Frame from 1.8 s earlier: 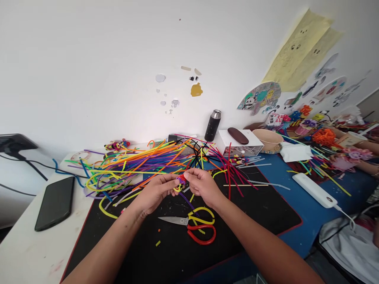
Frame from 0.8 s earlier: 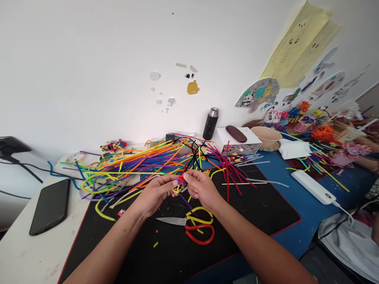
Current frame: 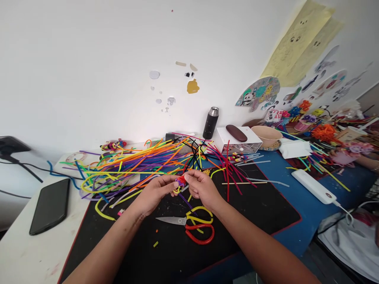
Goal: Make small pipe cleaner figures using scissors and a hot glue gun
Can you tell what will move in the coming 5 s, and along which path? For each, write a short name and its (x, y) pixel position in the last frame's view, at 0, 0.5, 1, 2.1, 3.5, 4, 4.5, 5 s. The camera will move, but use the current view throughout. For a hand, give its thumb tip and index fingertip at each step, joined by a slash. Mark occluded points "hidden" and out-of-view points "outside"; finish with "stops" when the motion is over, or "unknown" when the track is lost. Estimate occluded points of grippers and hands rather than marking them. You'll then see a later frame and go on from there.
small red, purple and yellow pipe cleaner figure: (180, 184) (180, 183) (180, 183) (171, 176) (180, 187) stops
left hand: (181, 185)/(183, 181) (181, 184)/(182, 179) (182, 184)/(183, 181) (170, 174)/(168, 172) (180, 186)/(182, 184) (180, 186)/(183, 183) stops

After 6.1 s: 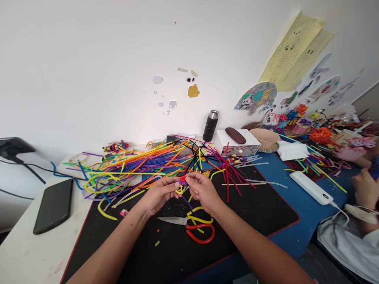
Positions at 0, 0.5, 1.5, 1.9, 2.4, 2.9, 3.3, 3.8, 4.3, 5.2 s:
left hand: (181, 184)/(184, 183) (181, 186)/(183, 182) (184, 187)/(187, 184) (183, 187)/(186, 185) (184, 188)/(188, 186) (182, 189)/(185, 187) (182, 192)/(186, 187) (182, 191)/(186, 190) (184, 193)/(187, 194) (185, 193)/(187, 193)
right hand: (186, 178)/(186, 179) (187, 178)/(187, 180) (188, 180)/(189, 183) (188, 182)/(189, 184) (189, 180)/(189, 183) (184, 183)/(184, 183) (182, 184)/(185, 186) (182, 186)/(186, 188) stops

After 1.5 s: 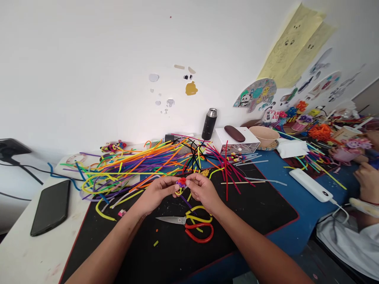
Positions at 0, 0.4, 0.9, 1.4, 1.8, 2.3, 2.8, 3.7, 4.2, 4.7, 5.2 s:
left hand: (182, 187)/(185, 184) (181, 187)/(185, 184) (182, 187)/(186, 185) (180, 189)/(184, 187) (180, 192)/(184, 186) (180, 191)/(185, 190) (182, 193)/(185, 193) (183, 193)/(185, 193) (180, 186)/(183, 185) stops

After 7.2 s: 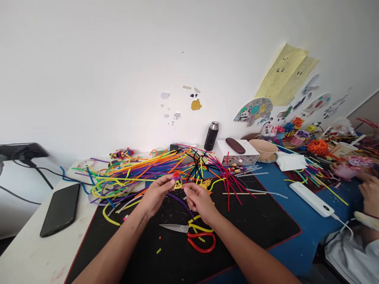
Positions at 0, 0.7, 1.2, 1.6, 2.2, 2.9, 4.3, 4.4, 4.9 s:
left hand: (176, 181)/(174, 179) (172, 178)/(178, 179) (173, 180)/(177, 176) (178, 184)/(178, 180) (180, 186)/(178, 181) stops

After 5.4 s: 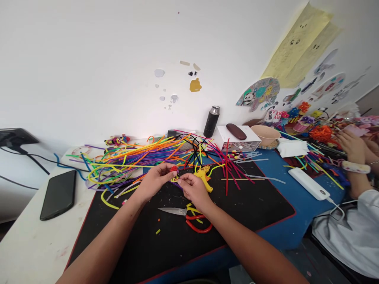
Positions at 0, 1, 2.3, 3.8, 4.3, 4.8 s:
small red, purple and yellow pipe cleaner figure: (175, 174) (175, 175) (175, 177) (180, 190) (184, 188) (178, 178)
left hand: (180, 173)/(177, 171) (180, 172)/(178, 171) (181, 175)/(178, 174) (178, 178)/(177, 179) (191, 196)/(189, 182) (174, 177)/(176, 173)
right hand: (176, 179)/(181, 182) (177, 179)/(182, 182) (177, 180)/(182, 183) (188, 177)/(191, 181) (191, 181)/(193, 184) (190, 181)/(193, 185)

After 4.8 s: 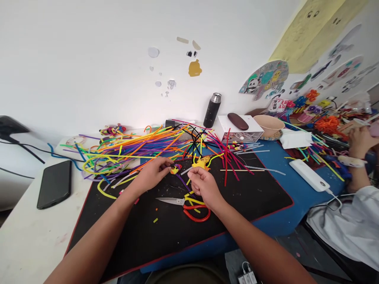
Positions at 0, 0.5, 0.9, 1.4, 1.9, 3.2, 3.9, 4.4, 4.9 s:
small red, purple and yellow pipe cleaner figure: (175, 169) (177, 172) (175, 172) (168, 180) (169, 180) (169, 180) (169, 180) (169, 180) hidden
left hand: (171, 168)/(173, 164) (176, 178)/(181, 166) (176, 176)/(178, 168) (170, 184)/(166, 175) (171, 186)/(166, 172) (179, 183)/(177, 187) (178, 174)/(174, 179) (177, 174)/(173, 179) (184, 180)/(180, 184)
right hand: (187, 173)/(191, 176) (184, 173)/(188, 178) (182, 176)/(186, 180) (180, 179)/(184, 183) (179, 185)/(183, 187) (177, 180)/(180, 183) (188, 171)/(188, 174) (197, 179)/(202, 166) (206, 169)/(208, 166)

